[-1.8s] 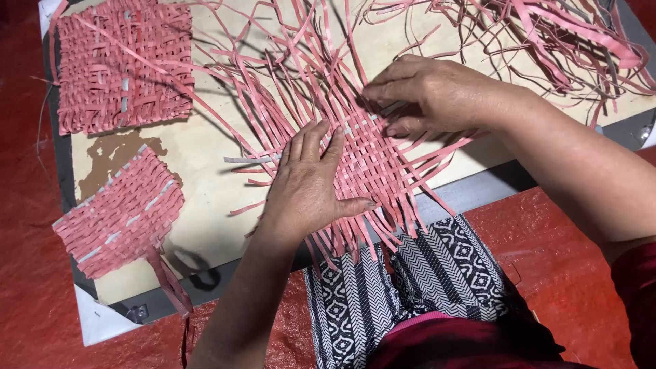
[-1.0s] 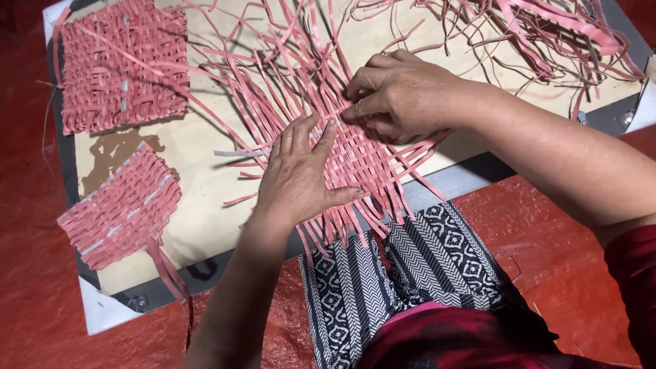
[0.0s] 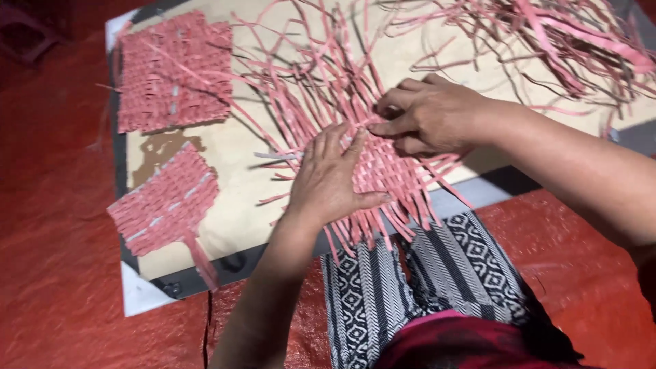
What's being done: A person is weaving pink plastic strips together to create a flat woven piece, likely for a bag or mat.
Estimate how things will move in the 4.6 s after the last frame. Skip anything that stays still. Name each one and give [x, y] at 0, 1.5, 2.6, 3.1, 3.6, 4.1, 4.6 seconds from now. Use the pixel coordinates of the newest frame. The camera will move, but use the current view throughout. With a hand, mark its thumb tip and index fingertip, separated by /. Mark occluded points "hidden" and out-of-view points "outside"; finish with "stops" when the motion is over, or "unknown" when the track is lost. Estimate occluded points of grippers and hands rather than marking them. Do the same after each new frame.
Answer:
tangled bunch of pink strips: [543, 39] [543, 39] [543, 39] [543, 39] outside outside outside
left hand: [389, 204]/[363, 130] [416, 196]/[418, 140] [412, 198]/[417, 150] [415, 197]/[417, 151] [418, 194]/[416, 151] stops
right hand: [398, 147]/[372, 133] [447, 199]/[438, 183] [433, 204]/[431, 198] [471, 92]/[477, 75] [469, 88]/[476, 63] outside [582, 51]/[592, 41]

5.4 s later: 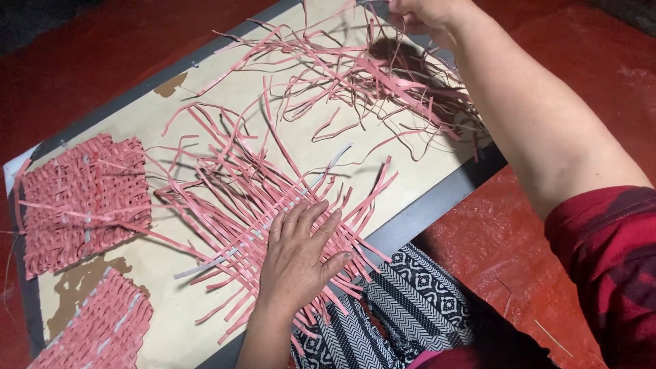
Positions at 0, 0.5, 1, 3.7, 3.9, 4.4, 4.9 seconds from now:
long pink plastic strip: hidden hidden hidden [427, 19] [385, 44] [422, 109] [487, 114]
tangled bunch of pink strips: [374, 77] [378, 78] [382, 80] [384, 82] [378, 80] [358, 83] [375, 119]
left hand: [352, 254]/[339, 212] [351, 256]/[338, 213] [348, 257]/[337, 212] [350, 256]/[338, 213] [349, 254]/[337, 211] [348, 251]/[335, 210] [340, 250]/[327, 204]

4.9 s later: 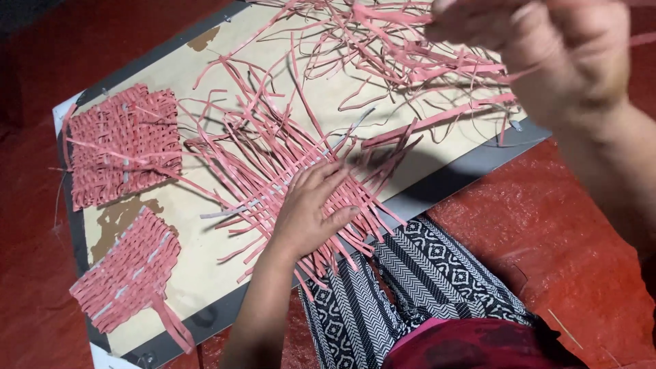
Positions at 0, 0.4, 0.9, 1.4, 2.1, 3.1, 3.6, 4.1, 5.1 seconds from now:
long pink plastic strip: [528, 70] [512, 54] [462, 63] [406, 164] [402, 228] [250, 344] [172, 293] [166, 199] [348, 140]
left hand: [356, 210]/[347, 166] [347, 165]/[298, 111] [358, 147]/[363, 139] [388, 288]/[383, 305] outside [243, 349]/[282, 333] [149, 279]/[176, 259] [67, 138]/[93, 136] [359, 225]/[359, 208]
right hand: [516, 11]/[480, 0] [479, 21]/[427, 10] [460, 23]/[427, 35] [409, 34]/[395, 54] [398, 80]/[417, 105] outside outside outside/[386, 346] [401, 207]/[388, 197]

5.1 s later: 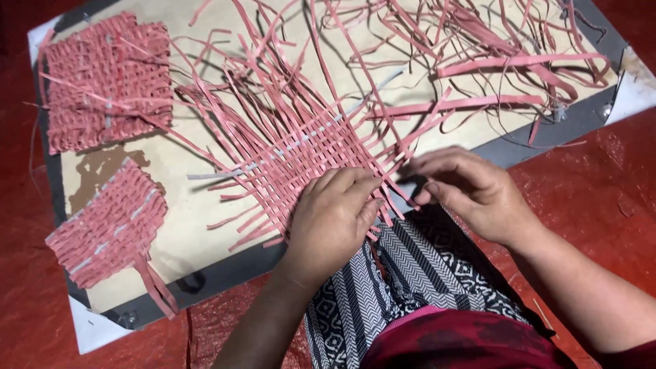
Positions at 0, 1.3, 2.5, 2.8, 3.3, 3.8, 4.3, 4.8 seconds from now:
long pink plastic strip: [377, 100] [393, 90] [439, 69] [385, 98] [372, 80] [372, 83] [372, 86] [381, 81]
left hand: [377, 202]/[379, 183] [398, 163]/[396, 150] [399, 157]/[392, 152] [391, 163]/[389, 150] [365, 139]/[374, 131] [375, 144]/[376, 136] stops
right hand: [428, 187]/[415, 174] [443, 164]/[435, 154] [469, 120]/[467, 105] [429, 159]/[427, 151] [418, 165]/[419, 159] [410, 175]/[410, 166] [418, 163]/[415, 154] [404, 155]/[394, 144]

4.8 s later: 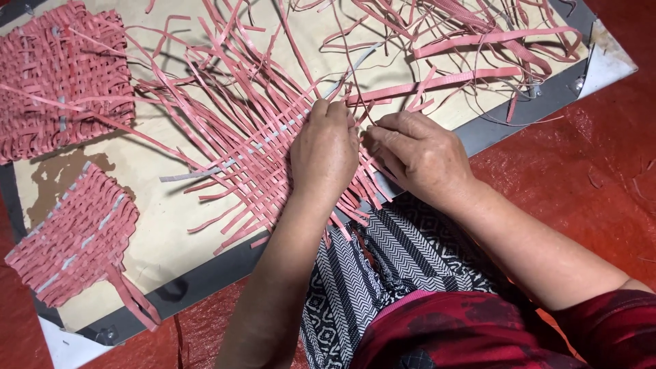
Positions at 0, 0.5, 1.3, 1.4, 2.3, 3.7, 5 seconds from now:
long pink plastic strip: [351, 70] [385, 76] [351, 86] [348, 83] [335, 95] [285, 79] [285, 71]
left hand: [351, 134]/[348, 129] [351, 129]/[347, 125] [350, 136]/[347, 130] [350, 137]/[348, 131] [344, 133]/[347, 128] [341, 114]/[335, 120] [344, 120]/[330, 123]
right hand: [378, 145]/[368, 134] [389, 141]/[374, 128] [367, 131]/[359, 117] [365, 128]/[361, 117] [362, 131]/[359, 125] [408, 134]/[398, 128] [373, 168]/[371, 159]

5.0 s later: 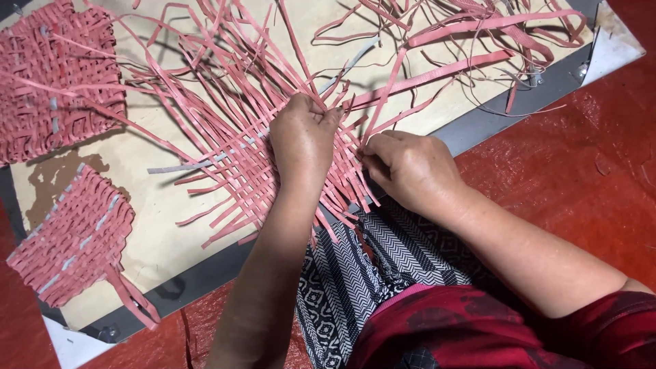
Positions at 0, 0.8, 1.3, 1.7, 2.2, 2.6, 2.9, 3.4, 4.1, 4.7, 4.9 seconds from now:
long pink plastic strip: [275, 64] [308, 43] [319, 44] [321, 44] [328, 44] [335, 45] [326, 43] [329, 45] [345, 37] [332, 37] [331, 36]
left hand: [337, 113]/[323, 116] [333, 128]/[324, 113] [344, 126]/[329, 111] [345, 127]/[330, 114] [348, 129]/[334, 115] [347, 130]/[336, 119] [346, 129]/[334, 114] [346, 128]/[333, 116] [344, 127]/[335, 114] [346, 127]/[335, 128] [342, 126]/[324, 124]
right hand: [368, 163]/[365, 154] [363, 100]/[354, 103] [359, 70]/[340, 61] [360, 84]/[346, 92] [344, 96]/[343, 85] [335, 100]/[328, 94] [341, 112]/[340, 103] [353, 91]/[347, 83] [332, 89]/[337, 91] [335, 84]/[334, 82] [335, 84]/[335, 81]

